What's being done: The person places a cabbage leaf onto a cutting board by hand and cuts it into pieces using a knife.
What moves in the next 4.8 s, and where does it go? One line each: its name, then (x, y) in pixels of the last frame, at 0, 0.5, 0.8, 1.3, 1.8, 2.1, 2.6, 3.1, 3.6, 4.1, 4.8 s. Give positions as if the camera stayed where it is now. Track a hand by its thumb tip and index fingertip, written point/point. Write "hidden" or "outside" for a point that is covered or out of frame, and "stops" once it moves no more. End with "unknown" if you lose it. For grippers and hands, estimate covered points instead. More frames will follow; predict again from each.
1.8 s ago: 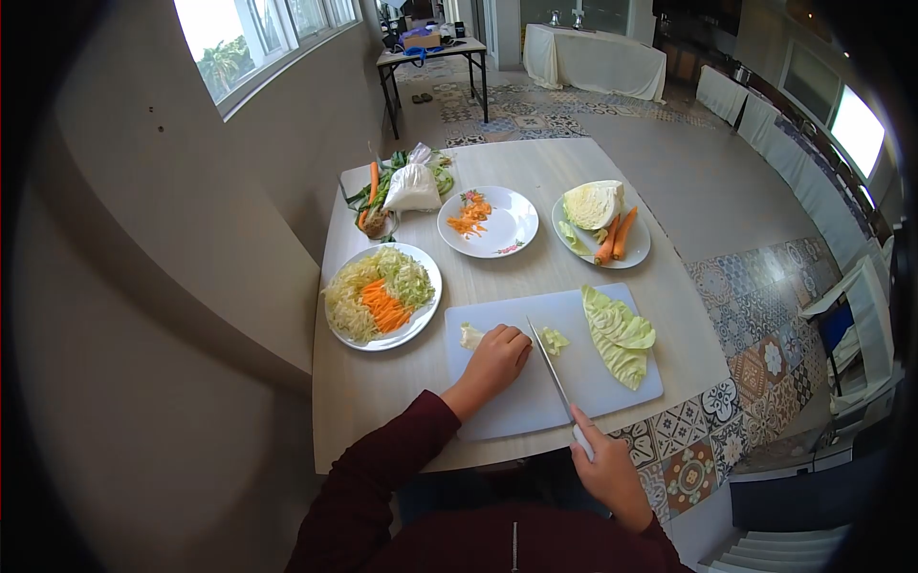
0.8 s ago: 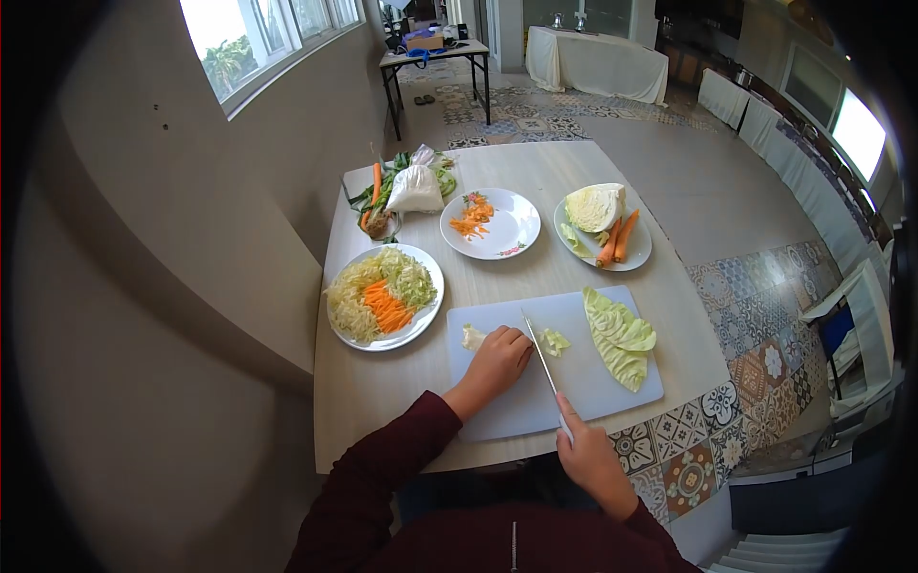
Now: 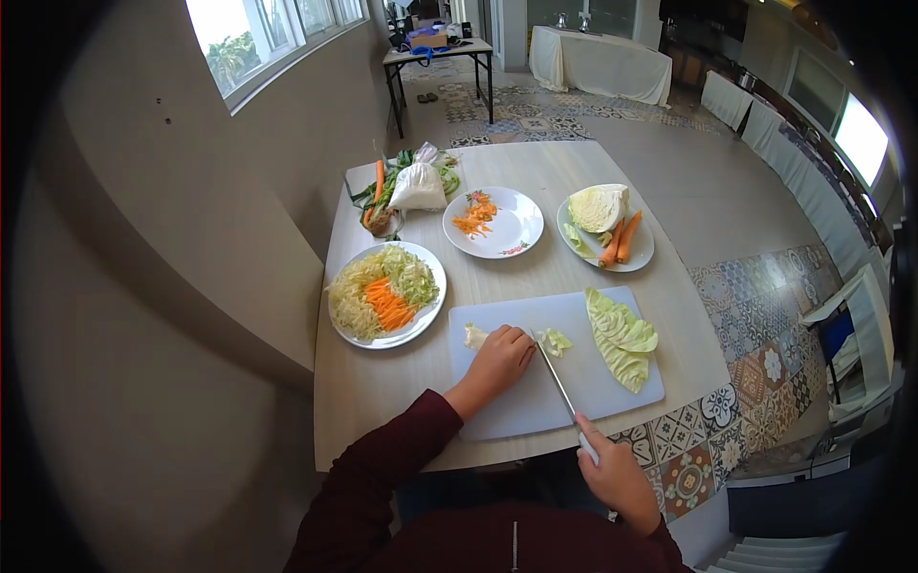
white-handled kitchen knife: (565, 394) (558, 383) (568, 387) (561, 386) (561, 392) (558, 386) (555, 380) (562, 387) (562, 389) (560, 391) (551, 373)
right hand: (580, 456)/(580, 416) (571, 439)/(572, 399) (580, 442)/(582, 403) (574, 443)/(576, 404) (572, 449)/(575, 409) (571, 444)/(574, 405) (567, 440)/(571, 399) (576, 444)/(579, 404) (575, 445)/(578, 405) (571, 449)/(575, 408) (564, 430)/(567, 389)

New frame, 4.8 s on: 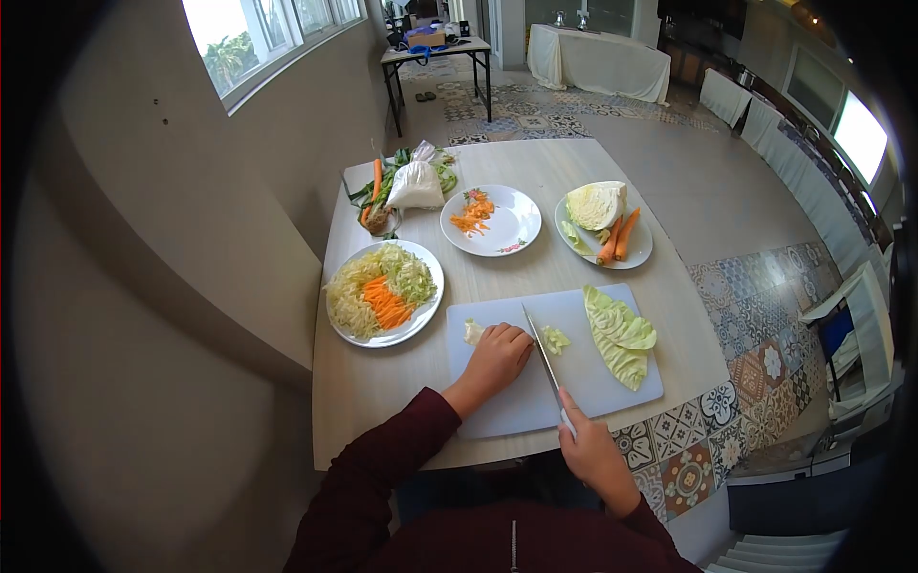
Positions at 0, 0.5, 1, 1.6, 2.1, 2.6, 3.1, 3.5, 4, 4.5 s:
white-handled kitchen knife: (549, 371) (558, 389) (560, 382) (558, 382) (558, 385) (559, 389) (549, 372) (555, 385) stops
right hand: (562, 428)/(565, 387) (573, 447)/(574, 407) (575, 438)/(575, 399) (571, 440)/(573, 399) (570, 445)/(574, 403) (571, 448)/(573, 408) (561, 432)/(565, 390) (569, 448)/(573, 403) stops

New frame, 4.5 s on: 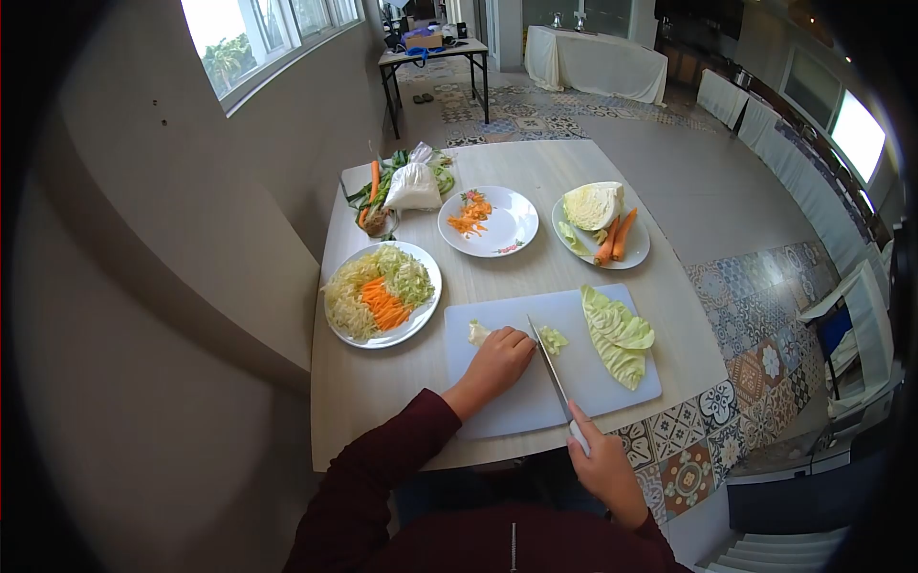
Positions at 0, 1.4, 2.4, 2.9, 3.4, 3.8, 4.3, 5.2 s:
white-handled kitchen knife: (558, 384) (552, 378) (554, 382) (553, 379) (554, 383) (555, 390) (547, 364) (555, 390)
right hand: (571, 442)/(574, 402) (565, 434)/(568, 396) (568, 439)/(570, 399) (565, 437)/(569, 396) (565, 442)/(570, 401) (568, 449)/(572, 409) (558, 417)/(561, 381) (567, 448)/(571, 407)

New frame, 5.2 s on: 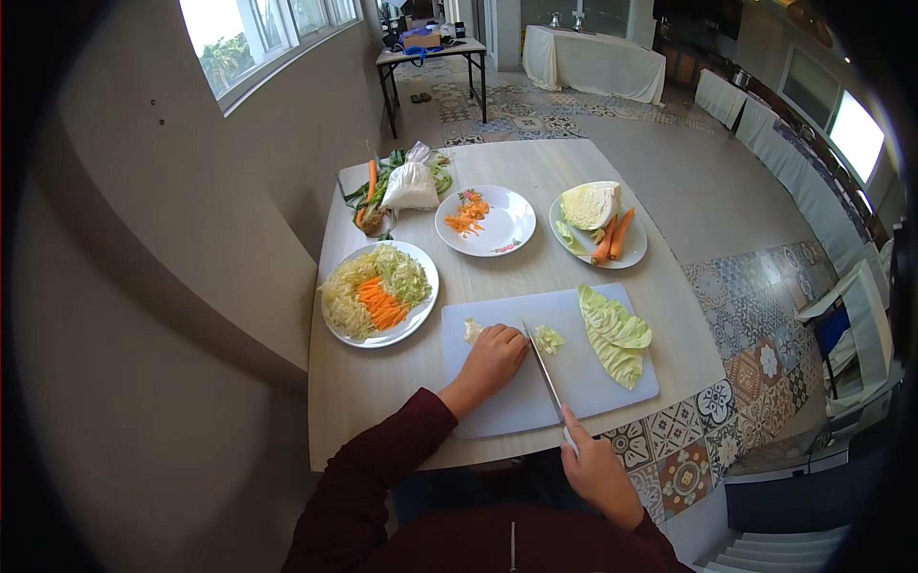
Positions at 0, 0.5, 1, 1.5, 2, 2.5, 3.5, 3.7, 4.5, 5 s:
white-handled kitchen knife: (552, 390) (544, 367) (548, 370) (556, 372) (551, 378) (553, 380) (552, 382) (549, 376) (552, 377) (555, 388)
right hand: (564, 447)/(568, 406) (554, 420)/(558, 381) (561, 425)/(564, 387) (569, 429)/(571, 389) (563, 435)/(566, 394) (564, 436)/(567, 399) (564, 439)/(567, 397) (563, 435)/(566, 396) (567, 433)/(567, 394) (568, 447)/(570, 408)

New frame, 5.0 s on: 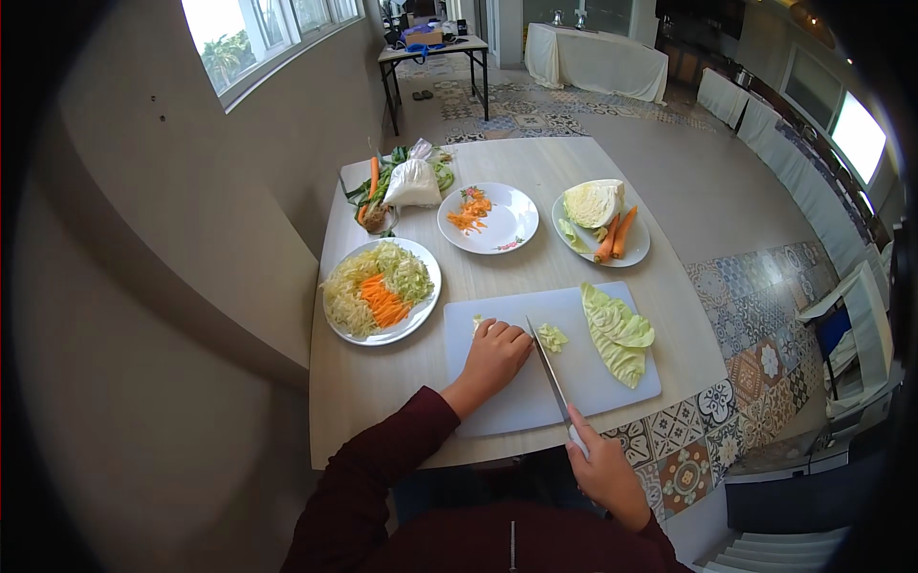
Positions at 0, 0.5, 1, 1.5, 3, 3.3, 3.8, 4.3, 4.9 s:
white-handled kitchen knife: (558, 387) (548, 372) (557, 385) (557, 385) (556, 379) (554, 379) (558, 389) (546, 363) (551, 378)
right hand: (570, 446)/(573, 407) (558, 429)/(564, 388) (572, 443)/(573, 401) (571, 443)/(573, 403) (568, 434)/(570, 396) (567, 436)/(570, 398) (570, 449)/(574, 408) (558, 419)/(561, 381) (563, 437)/(566, 396)

